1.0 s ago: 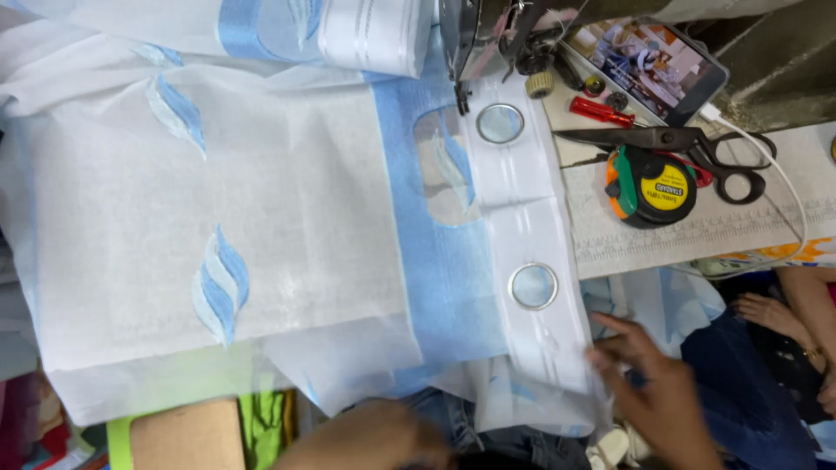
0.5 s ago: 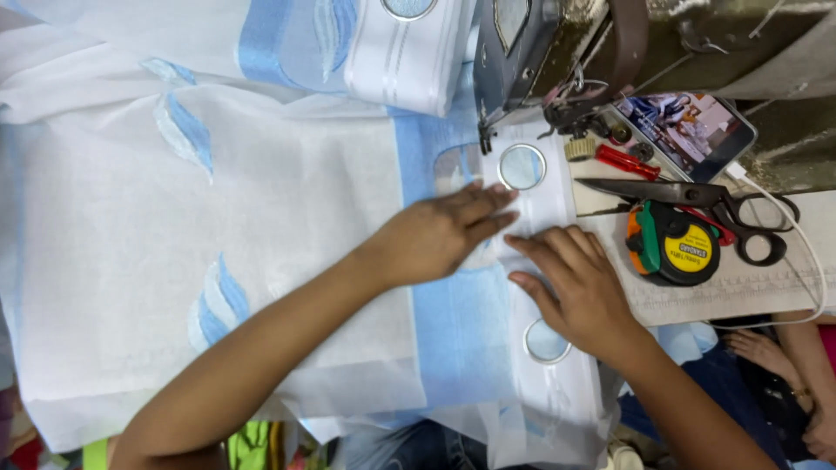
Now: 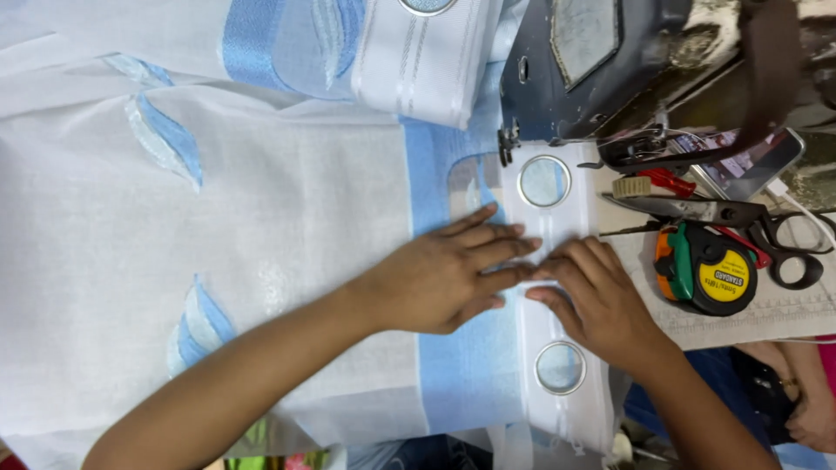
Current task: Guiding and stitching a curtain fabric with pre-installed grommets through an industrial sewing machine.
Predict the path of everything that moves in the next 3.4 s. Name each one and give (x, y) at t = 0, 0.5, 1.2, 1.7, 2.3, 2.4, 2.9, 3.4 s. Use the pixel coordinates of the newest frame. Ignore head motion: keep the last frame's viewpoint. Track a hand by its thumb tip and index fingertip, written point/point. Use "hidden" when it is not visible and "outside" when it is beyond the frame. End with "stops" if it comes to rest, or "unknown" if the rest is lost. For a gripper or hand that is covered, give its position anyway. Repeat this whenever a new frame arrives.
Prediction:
left hand: (507, 304)/(530, 271) (501, 299)/(509, 198) (489, 314)/(523, 240) (470, 309)/(508, 254) (529, 284)/(524, 285) (533, 281)/(523, 284) (491, 299)/(512, 284) (486, 290)/(522, 282)
right hand: (532, 291)/(533, 271) (513, 342)/(525, 285) (521, 315)/(532, 264) (549, 285)/(526, 260) (538, 337)/(562, 291) (529, 342)/(556, 287) (511, 340)/(524, 274) (525, 322)/(528, 274)

